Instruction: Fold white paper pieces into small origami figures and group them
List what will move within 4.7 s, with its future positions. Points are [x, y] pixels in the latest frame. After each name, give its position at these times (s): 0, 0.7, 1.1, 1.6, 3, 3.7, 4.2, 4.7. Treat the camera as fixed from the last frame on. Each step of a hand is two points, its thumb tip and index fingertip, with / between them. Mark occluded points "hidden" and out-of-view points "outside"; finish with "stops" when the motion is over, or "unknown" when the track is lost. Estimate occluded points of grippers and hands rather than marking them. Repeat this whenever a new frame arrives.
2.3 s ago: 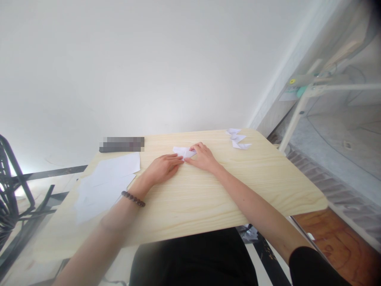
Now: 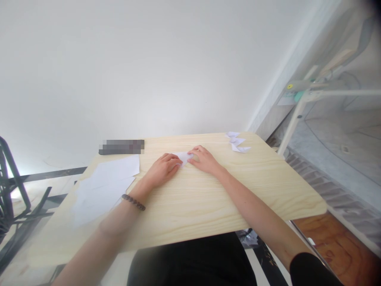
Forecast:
left hand: [179, 167]/[184, 163] [175, 164]/[177, 154] [175, 165]/[175, 155] [175, 164]/[175, 156] [174, 163]/[174, 156] [174, 162]/[176, 154] [174, 163]/[177, 155] [175, 163]/[178, 158]

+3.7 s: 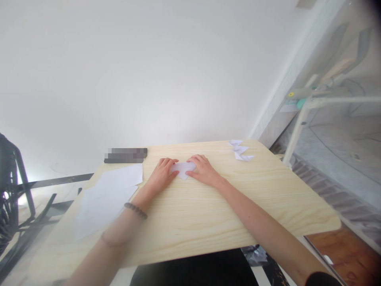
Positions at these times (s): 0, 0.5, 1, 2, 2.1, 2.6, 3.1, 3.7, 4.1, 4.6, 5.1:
left hand: [177, 171]/[179, 162] [177, 172]/[180, 164] [178, 172]/[181, 166] [179, 173]/[180, 172] [178, 172]/[177, 174] [176, 170]/[175, 164] [179, 170]/[175, 164] [183, 172]/[176, 157] [182, 170]/[177, 159] [180, 171]/[181, 170] [183, 175]/[188, 170]
right hand: [188, 174]/[187, 163] [187, 174]/[185, 163] [187, 173]/[185, 167] [192, 170]/[193, 172] [194, 168]/[196, 172] [191, 171]/[193, 168] [191, 169]/[191, 167] [187, 171]/[187, 169] [187, 171]/[187, 171] [190, 167]/[189, 165] [194, 164]/[195, 163]

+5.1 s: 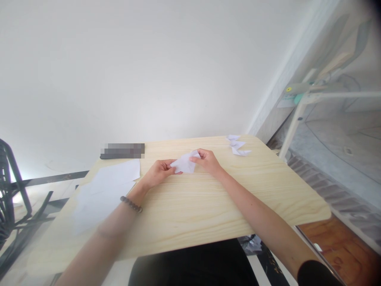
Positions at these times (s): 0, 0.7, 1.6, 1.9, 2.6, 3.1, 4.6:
folded white origami paper: [185, 163] [185, 162] [181, 168] [179, 169] [180, 170] [185, 165] [183, 162]
left hand: [180, 169]/[185, 165] [175, 166]/[178, 159] [181, 168]/[179, 166] [178, 168]/[177, 164] [179, 169]/[177, 165] [176, 165]/[178, 168] [177, 170]/[181, 165]
right hand: [192, 159]/[192, 158] [196, 159]/[190, 155] [185, 167]/[187, 163] [189, 167]/[184, 159] [187, 168]/[184, 168] [193, 163]/[190, 163] [191, 165]/[189, 167]

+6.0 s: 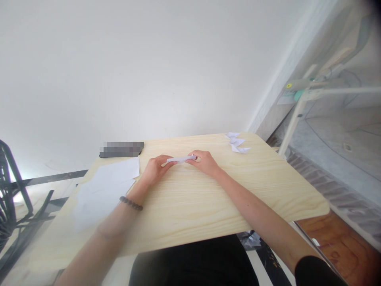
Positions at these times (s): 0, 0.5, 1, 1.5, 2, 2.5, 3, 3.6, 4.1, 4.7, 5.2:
right hand: [187, 161]/[188, 160] [189, 158]/[190, 160] [185, 164]/[186, 164] [190, 157]/[191, 161] [190, 157]/[190, 160] [192, 155]/[191, 152] [191, 162]/[189, 162] [190, 159]/[190, 162] [188, 167]/[186, 164] [189, 162]/[186, 161] [189, 161]/[186, 161]

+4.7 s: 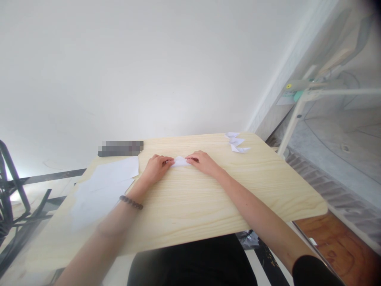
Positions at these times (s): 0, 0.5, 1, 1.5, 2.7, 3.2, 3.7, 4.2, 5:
right hand: [189, 161]/[185, 160] [189, 160]/[185, 161] [188, 160]/[186, 161] [189, 160]/[186, 158] [196, 161]/[185, 164] [203, 157]/[196, 162] [191, 161]/[187, 159] [188, 163]/[185, 162] [183, 165]/[180, 165]

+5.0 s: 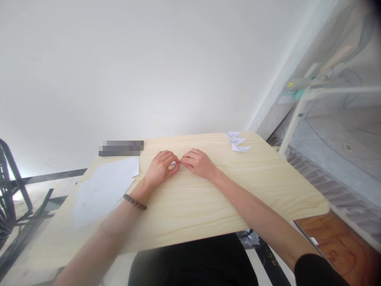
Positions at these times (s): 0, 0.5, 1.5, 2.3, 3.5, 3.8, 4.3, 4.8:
left hand: [177, 164]/[180, 163] [175, 162]/[176, 162] [176, 161]/[170, 158] [179, 163]/[179, 161] [178, 166]/[178, 161] [178, 166]/[176, 157] [179, 165]/[177, 152] [178, 164]/[180, 161]
right hand: [184, 164]/[181, 165] [190, 158]/[187, 159] [191, 158]/[189, 159] [185, 163]/[192, 161] [186, 166]/[184, 161] [188, 164]/[187, 163] [190, 161]/[189, 162] [186, 164]/[186, 160]

